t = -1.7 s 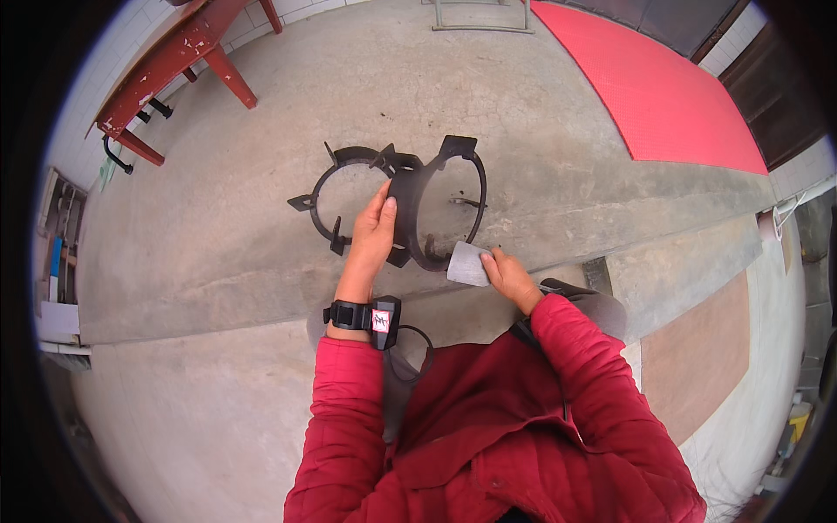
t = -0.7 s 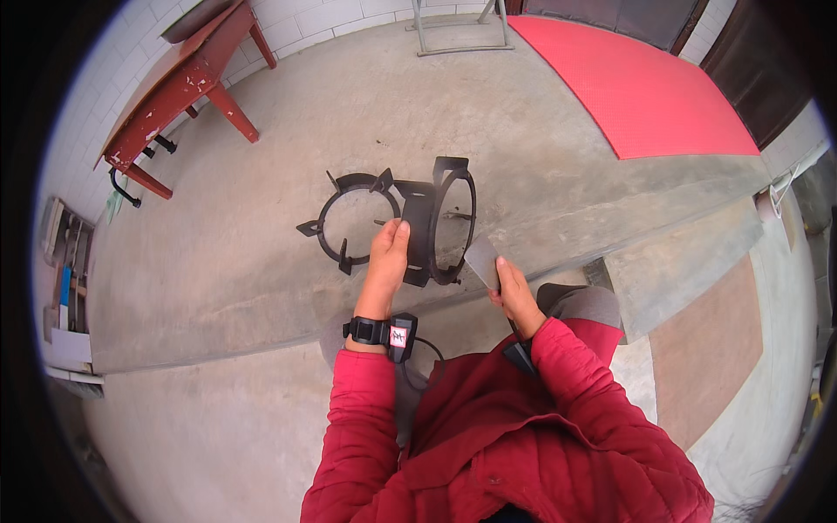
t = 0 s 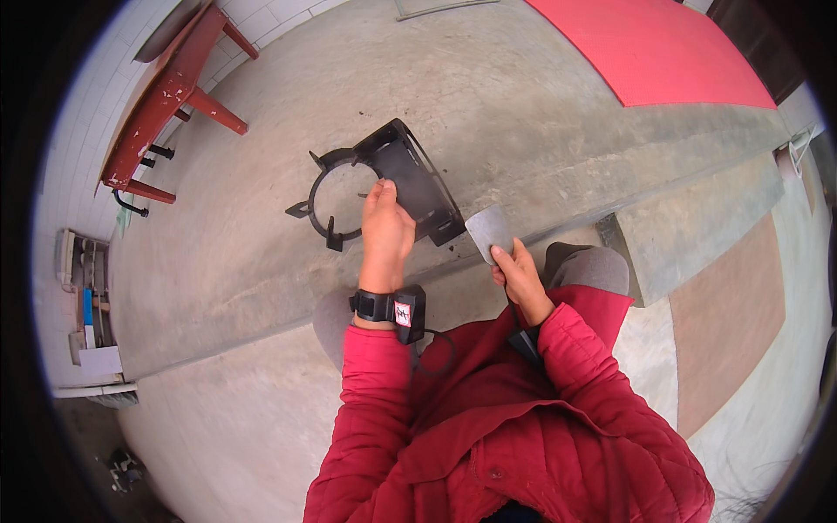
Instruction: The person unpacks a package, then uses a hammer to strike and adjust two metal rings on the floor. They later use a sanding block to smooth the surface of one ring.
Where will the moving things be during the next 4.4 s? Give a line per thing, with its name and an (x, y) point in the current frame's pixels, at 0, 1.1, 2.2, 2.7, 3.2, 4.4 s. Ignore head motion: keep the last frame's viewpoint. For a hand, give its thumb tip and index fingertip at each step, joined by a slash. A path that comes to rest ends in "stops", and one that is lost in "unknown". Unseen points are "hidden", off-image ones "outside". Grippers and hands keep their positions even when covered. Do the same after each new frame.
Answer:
black metal stove burner ring: (413, 183) (434, 184) (520, 163) (626, 158) (650, 143) (679, 190)
flat gray metal spatula: (489, 231) (507, 238) (564, 218) (654, 208) (675, 199) (701, 206)
left hand: (386, 181)/(394, 176) (417, 187)/(424, 169) (548, 160)/(551, 156) (643, 147)/(640, 143) (659, 136)/(657, 134) (683, 151)/(648, 143)
right hand: (495, 248)/(493, 247) (513, 255)/(511, 253) (564, 225)/(561, 227) (659, 218)/(650, 223) (680, 207)/(671, 213) (696, 204)/(693, 196)

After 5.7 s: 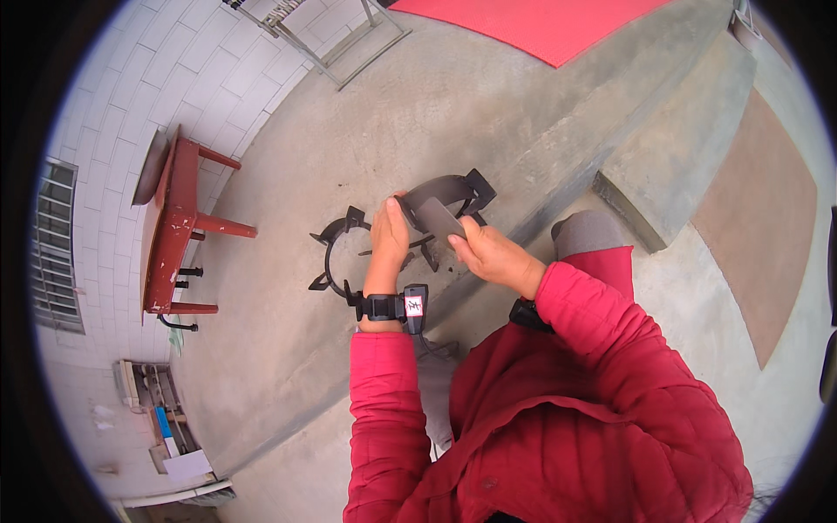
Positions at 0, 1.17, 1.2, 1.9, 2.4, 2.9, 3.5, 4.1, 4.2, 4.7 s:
black metal stove burner ring: (438, 204) (440, 201) (441, 201) (456, 195) (390, 238) (348, 271) (317, 276) (327, 257) (327, 256) (334, 256)
flat gray metal spatula: (439, 220) (448, 223) (452, 223) (470, 225) (422, 280) (363, 289) (323, 269) (340, 263) (347, 273) (350, 273)
left hand: (388, 203)/(404, 199) (391, 190)/(405, 187) (391, 189)/(406, 187) (412, 181)/(423, 182) (345, 221)/(363, 227) (323, 276)/(329, 283) (302, 279)/(310, 286) (311, 260)/(318, 268) (311, 260)/(317, 267) (319, 260)/(324, 266)
right hand: (450, 247)/(463, 241) (465, 237)/(477, 236) (463, 239)/(476, 238) (480, 234)/(492, 234) (422, 301)/(424, 290) (363, 310)/(374, 311) (324, 276)/(334, 286) (337, 262)/(344, 276) (342, 267)/(348, 282) (345, 266)/(351, 279)

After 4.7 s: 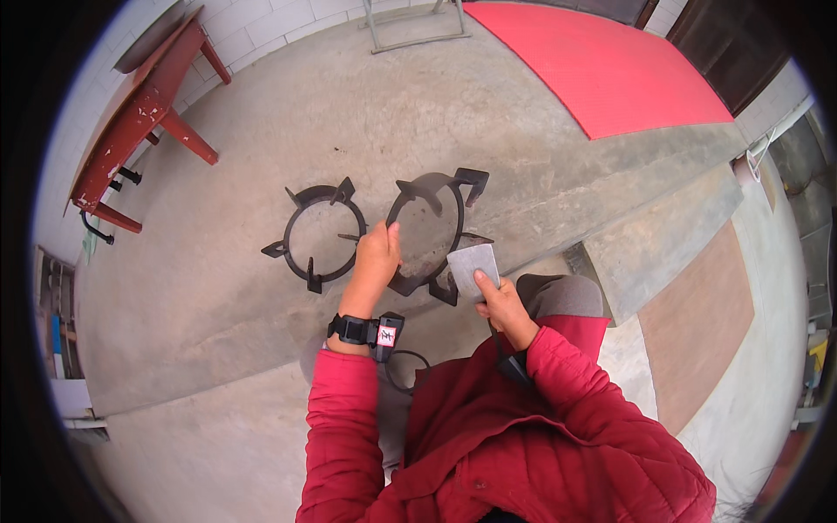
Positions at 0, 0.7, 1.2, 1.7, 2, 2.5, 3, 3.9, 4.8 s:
black metal stove burner ring: (425, 230) (460, 224) (452, 234) (464, 245) (472, 234) (488, 235) (483, 242) (550, 174) (557, 164)
flat gray metal spatula: (472, 269) (538, 216) (580, 177) (513, 260) (565, 214) (540, 246) (528, 267) (601, 171) (607, 156)
left hand: (398, 226)/(393, 238) (430, 221)/(419, 228) (422, 234)/(411, 234) (432, 244)/(421, 247) (441, 231)/(431, 232) (459, 235)/(448, 239) (453, 236)/(443, 241) (533, 172)/(525, 179) (543, 164)/(536, 173)
right hand: (470, 257)/(466, 279) (535, 240)/(532, 228) (585, 207)/(588, 192) (521, 278)/(533, 267) (572, 239)/(580, 236) (548, 270)/(558, 264) (537, 265)/(547, 259) (607, 184)/(609, 186) (613, 169)/(619, 169)

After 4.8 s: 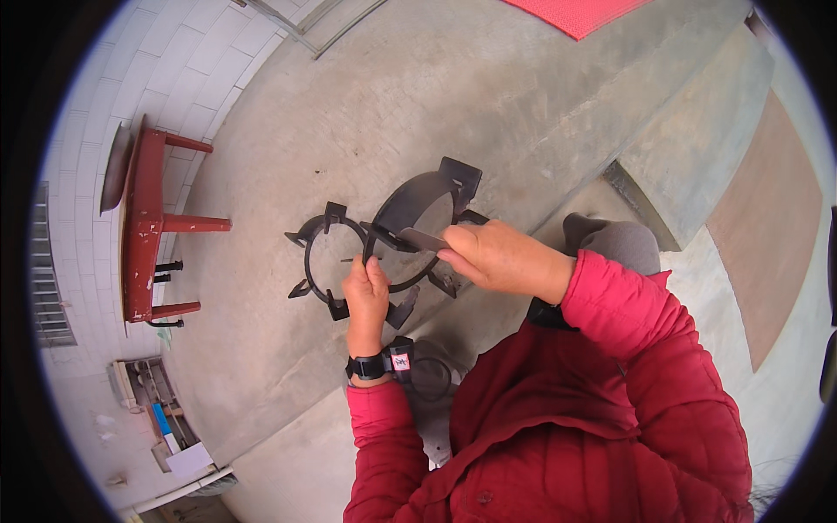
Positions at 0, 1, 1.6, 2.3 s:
black metal stove burner ring: (411, 230) (280, 414) (286, 399) (276, 410)
flat gray metal spatula: (424, 239) (270, 441) (314, 435) (286, 438)
left hand: (374, 257)/(378, 267) (267, 413)/(271, 412) (262, 394)/(276, 398) (261, 406)/(273, 410)
right hand: (443, 259)/(462, 248) (282, 452)/(280, 448) (319, 445)/(322, 440) (290, 447)/(292, 439)

